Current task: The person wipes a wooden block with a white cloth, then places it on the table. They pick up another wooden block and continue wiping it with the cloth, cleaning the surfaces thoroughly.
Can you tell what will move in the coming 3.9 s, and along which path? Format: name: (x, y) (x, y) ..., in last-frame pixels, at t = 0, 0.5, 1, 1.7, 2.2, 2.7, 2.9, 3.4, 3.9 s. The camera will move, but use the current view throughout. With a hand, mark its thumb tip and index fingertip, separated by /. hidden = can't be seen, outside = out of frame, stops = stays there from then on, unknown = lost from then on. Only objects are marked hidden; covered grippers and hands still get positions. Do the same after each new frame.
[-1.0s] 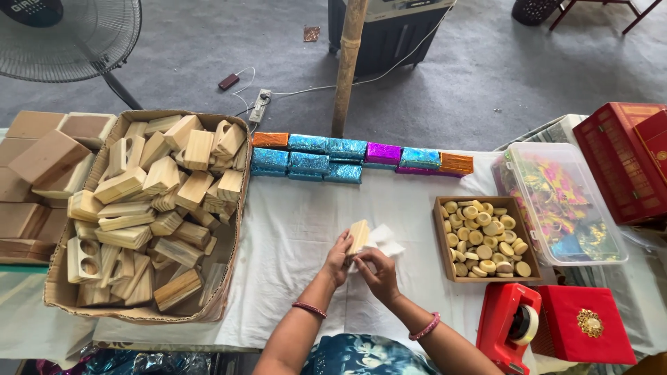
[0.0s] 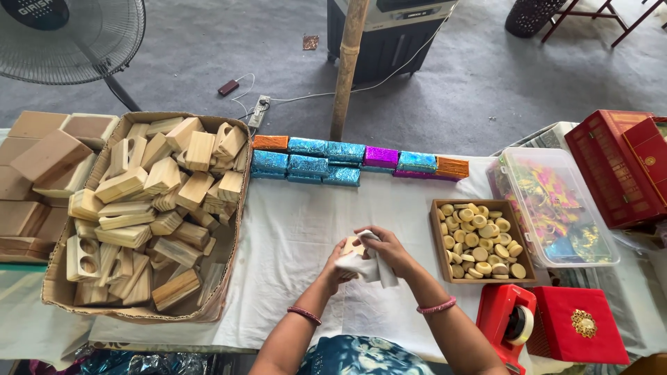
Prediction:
light wooden block: (354, 247) (365, 256) (376, 267) (364, 252) (363, 255) (364, 237) (369, 248) hidden hidden
small white cloth: (371, 265) (352, 244) (377, 248) (373, 243) (387, 255) (356, 262) (383, 225) (373, 262) hidden
left hand: (352, 251)/(347, 240) (358, 243)/(357, 231) (371, 260)/(348, 227) (361, 239)/(362, 230) (350, 242)/(354, 240) (354, 235)/(363, 230) (367, 243)/(368, 233) (360, 248)/(360, 226) (357, 241)/(361, 227)
right hand: (363, 239)/(355, 232) (354, 240)/(360, 224) (368, 241)/(370, 250) (376, 233)/(376, 221) (372, 245)/(363, 239) (361, 250)/(372, 228) (383, 227)/(394, 215) (356, 245)/(357, 224) (356, 245)/(359, 224)

